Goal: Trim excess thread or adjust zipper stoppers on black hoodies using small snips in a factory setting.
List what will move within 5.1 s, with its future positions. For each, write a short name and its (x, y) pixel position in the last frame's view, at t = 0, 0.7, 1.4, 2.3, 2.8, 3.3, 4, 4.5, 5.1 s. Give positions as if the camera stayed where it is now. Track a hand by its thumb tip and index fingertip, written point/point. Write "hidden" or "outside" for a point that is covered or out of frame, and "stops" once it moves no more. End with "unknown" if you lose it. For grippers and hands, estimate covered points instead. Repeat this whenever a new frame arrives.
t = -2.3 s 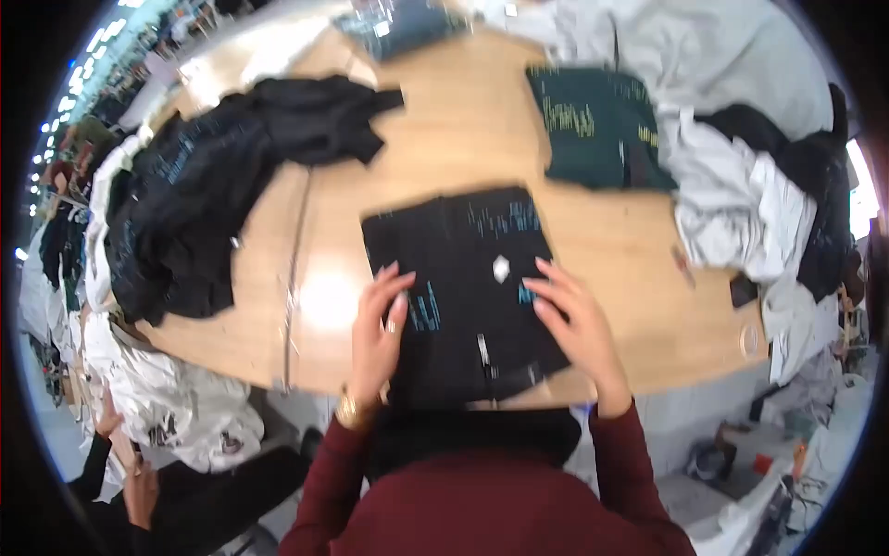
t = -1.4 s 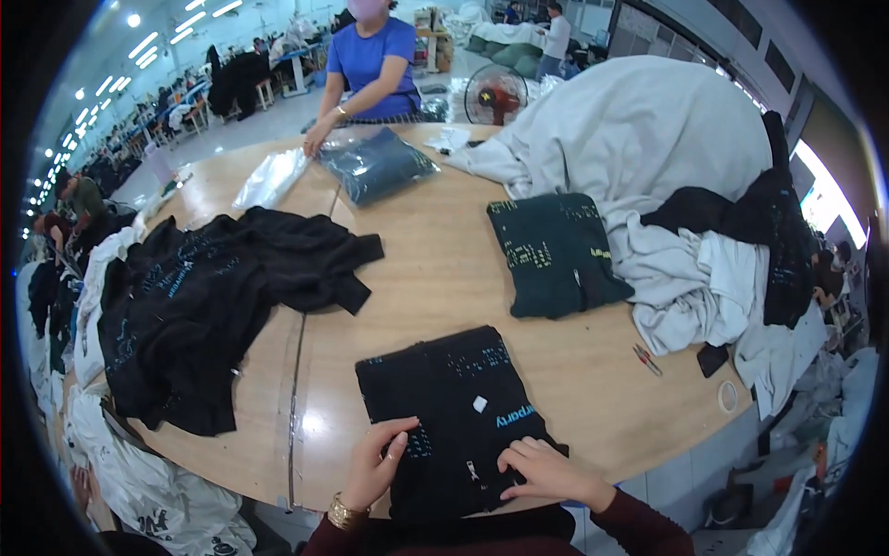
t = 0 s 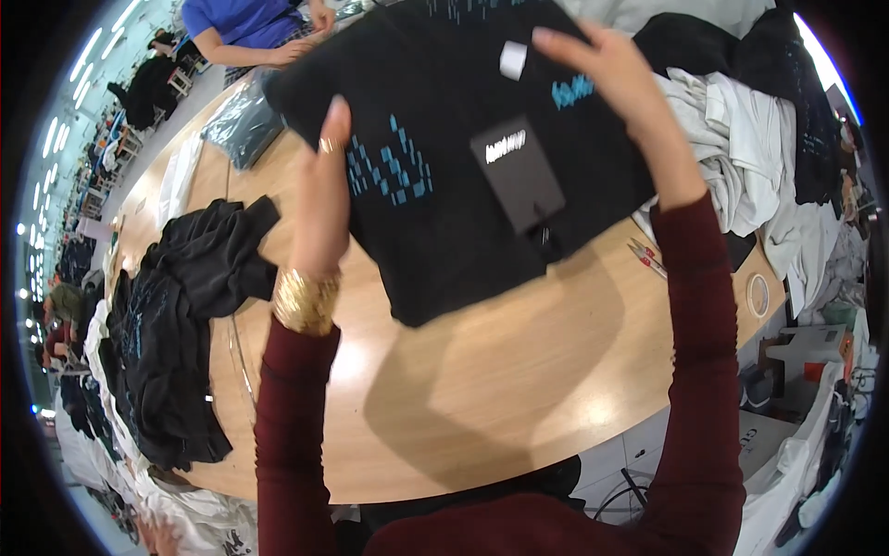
folded black hoodie with blue print: (465, 146) (492, 129) (491, 117) stops
black zip hoodie with blue print: (164, 347) (164, 347) (164, 347) (164, 347) (180, 367) (176, 357) (198, 430) (201, 353) (270, 275)
left hand: (339, 103)/(360, 103) (308, 210)/(333, 225) (174, 411)/(173, 411) (196, 486)/(196, 487) (210, 461)/(219, 466) (139, 446)/(144, 445) unknown
right hand: (537, 40)/(535, 35) (566, 68)/(576, 56) (437, 369)/(418, 352) (436, 364)/(417, 347) (426, 361)/(409, 344) (426, 364)/(408, 351) (229, 353)/(227, 359) (86, 185)/(91, 189) (590, 153)/(568, 105)

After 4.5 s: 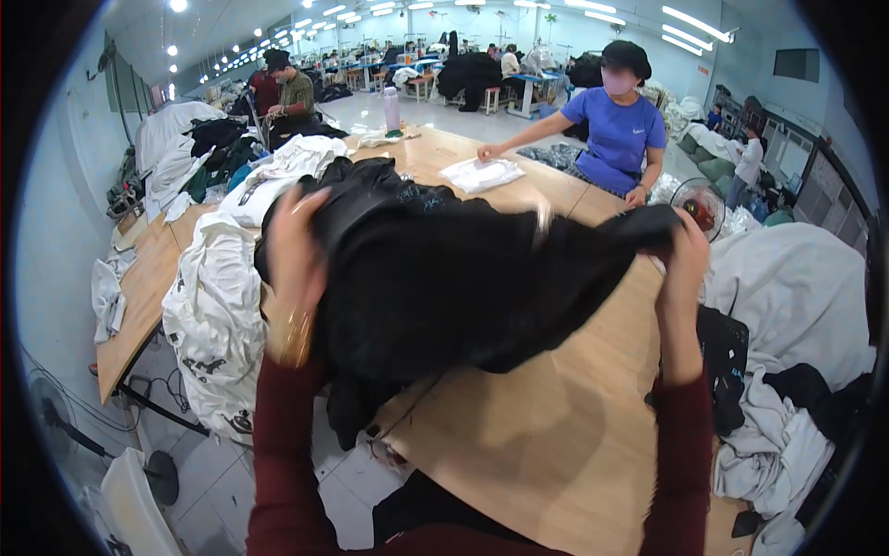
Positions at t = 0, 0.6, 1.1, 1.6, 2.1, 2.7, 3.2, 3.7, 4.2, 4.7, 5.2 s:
black zip hoodie with blue print: (444, 285) (563, 321) (535, 383) (536, 389) (533, 389) (542, 379) (542, 379) (539, 377) (536, 392) stops
left hand: (314, 196)/(314, 178) (383, 308)/(370, 297) (408, 417)/(396, 393) (408, 406)/(399, 381) (407, 412)/(397, 388) (490, 430)/(499, 409) (505, 430)/(517, 412) (509, 436)/(522, 422) (399, 434)/(426, 425) (443, 468)/(460, 460) (507, 481)/(528, 454)
right hand: (672, 215)/(653, 206) (757, 396)/(763, 378) (625, 497)/(627, 486) (633, 501)/(630, 489) (640, 490)/(640, 484) (594, 492)/(593, 486) (622, 453)/(624, 447) (632, 428)/(632, 431) (652, 499)/(649, 482) (619, 489)/(620, 476) (527, 484)/(529, 472)

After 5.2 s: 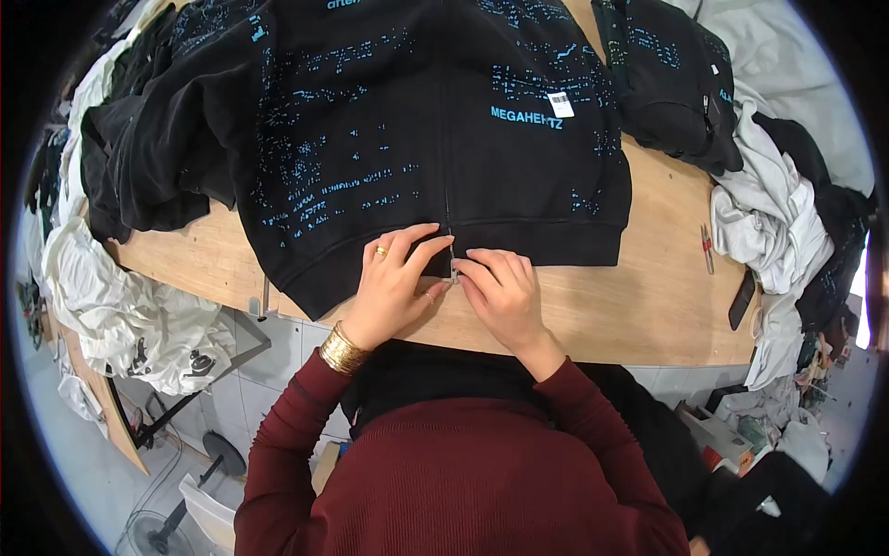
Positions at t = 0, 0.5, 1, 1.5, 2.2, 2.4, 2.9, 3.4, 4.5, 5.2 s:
black zip hoodie with blue print: (438, 139) (438, 137) (442, 132) (445, 127) (434, 81) (429, 77) (403, 109) (383, 115) (472, 127) (475, 128)
small red-handled snips: (707, 249) (707, 249) (707, 249) (707, 249) (707, 228) (674, 202) (535, 234) (517, 188) (561, 285) (561, 288)
left hand: (440, 284)/(449, 239) (445, 278)/(449, 249) (446, 280)/(449, 249) (437, 284)/(445, 262) (489, 160)/(509, 162) (504, 146)/(519, 149) (411, 273)/(434, 291) (374, 292)/(390, 311) (497, 266)/(511, 268) (507, 259)/(513, 243)
right hand: (470, 277)/(464, 262) (472, 276)/(469, 270) (529, 255)/(524, 256) (695, 280)/(695, 274) (706, 233)/(705, 236) (681, 202)/(671, 200) (504, 235)/(515, 197) (474, 189)/(494, 197) (546, 287)/(558, 284) (546, 292)/(558, 285)

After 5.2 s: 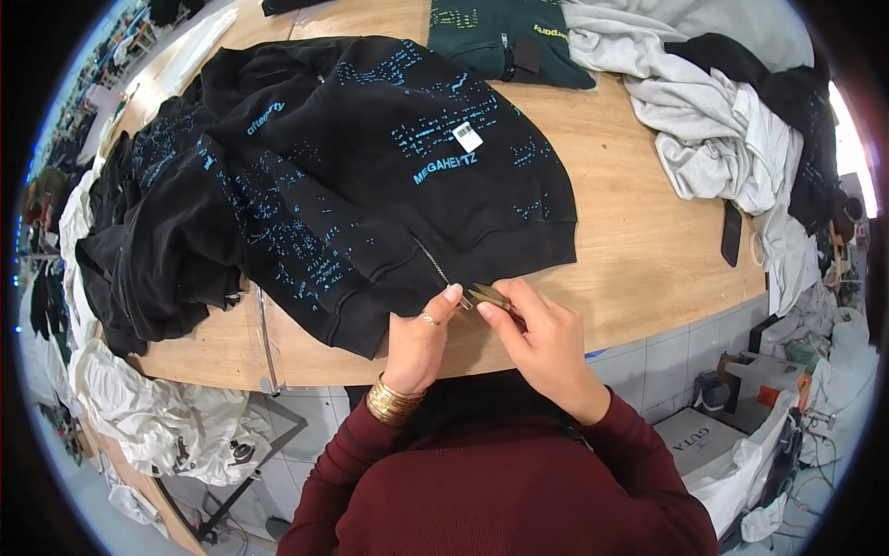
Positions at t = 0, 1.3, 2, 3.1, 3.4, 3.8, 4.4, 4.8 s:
black zip hoodie with blue print: (382, 188) (378, 190) (392, 191) (375, 193) (374, 194) (411, 234) (387, 292) (359, 179)
small red-handled snips: (495, 299) (516, 282) (491, 302) (527, 284) (603, 224) hidden hidden hidden
left hand: (448, 288)/(450, 273) (441, 285)/(438, 270) (435, 291)/(446, 288) (422, 343)/(427, 356) (275, 309)/(246, 296) (298, 405)/(297, 373) (170, 421)/(173, 391) (80, 253)/(84, 224)
right hand: (487, 306)/(499, 296) (494, 285)/(504, 276) (478, 306)/(497, 294) (513, 289)/(521, 266) (579, 216)/(582, 214) (671, 222)/(666, 215) (719, 227)/(708, 197) (713, 9)/(713, 11)

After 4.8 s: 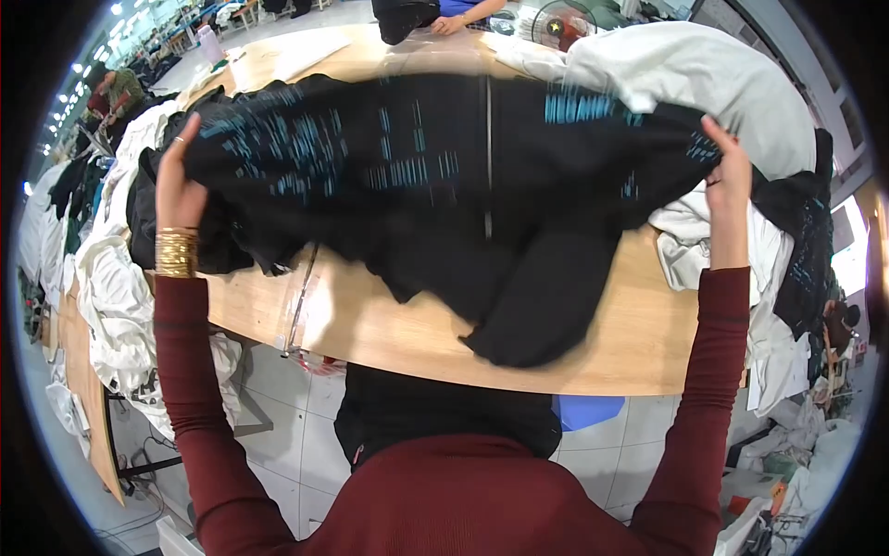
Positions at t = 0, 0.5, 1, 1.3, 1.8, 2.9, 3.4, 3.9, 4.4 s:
black zip hoodie with blue print: (479, 174) (472, 265) (476, 251) (471, 251) (474, 255) (477, 262) (473, 249) stops
small red-handled snips: hidden (646, 279) (495, 156) (512, 181) hidden (484, 177) (501, 168) (480, 164) (485, 156)
left hand: (193, 136)/(210, 118) (284, 276)/(269, 284) (455, 179)/(450, 166) (452, 194)/(446, 176) (457, 191)/(449, 175) (465, 200)/(455, 189) (480, 188)/(469, 182) (476, 202)/(468, 186) (461, 161)/(462, 169)
right hand: (711, 126)/(713, 128) (641, 273)/(648, 273) (488, 161)/(486, 158) (498, 177)/(497, 166) (630, 196)/(629, 200) (477, 187)/(482, 188) (479, 169)/(481, 176) (472, 164)/(484, 174) (471, 157)/(474, 166)

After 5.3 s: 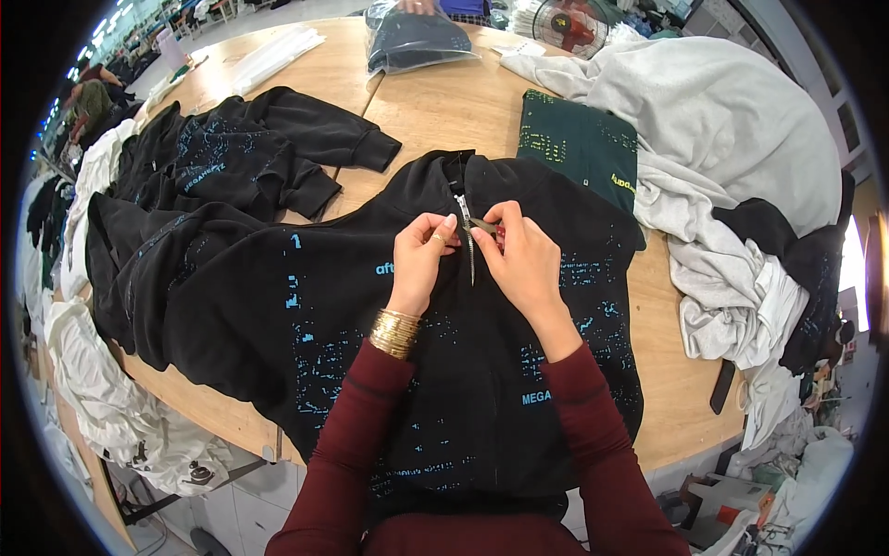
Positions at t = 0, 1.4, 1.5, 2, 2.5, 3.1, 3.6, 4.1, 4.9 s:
black zip hoodie with blue print: (472, 334) (472, 337) (473, 333) (477, 335) (473, 342) (451, 346) (448, 347) (454, 351) (449, 356)
small red-handled snips: (488, 227) (508, 213) (513, 222) (497, 202) (494, 228) (500, 229) hidden hidden hidden
left hand: (451, 217)/(455, 228) (448, 220)/(455, 231) (449, 221)/(455, 231) (457, 226)/(456, 228) (454, 227)/(456, 230) (465, 233)/(468, 235) (480, 230)/(477, 232) (462, 224)/(464, 229) (463, 205)/(461, 213)
right hand: (478, 228)/(494, 220) (492, 210)/(496, 200) (480, 217)/(491, 197) (471, 209)/(476, 219) (476, 222)/(479, 203) (485, 227)/(479, 237) (504, 279)/(507, 287) (663, 457)/(668, 456) (489, 286)/(501, 280)

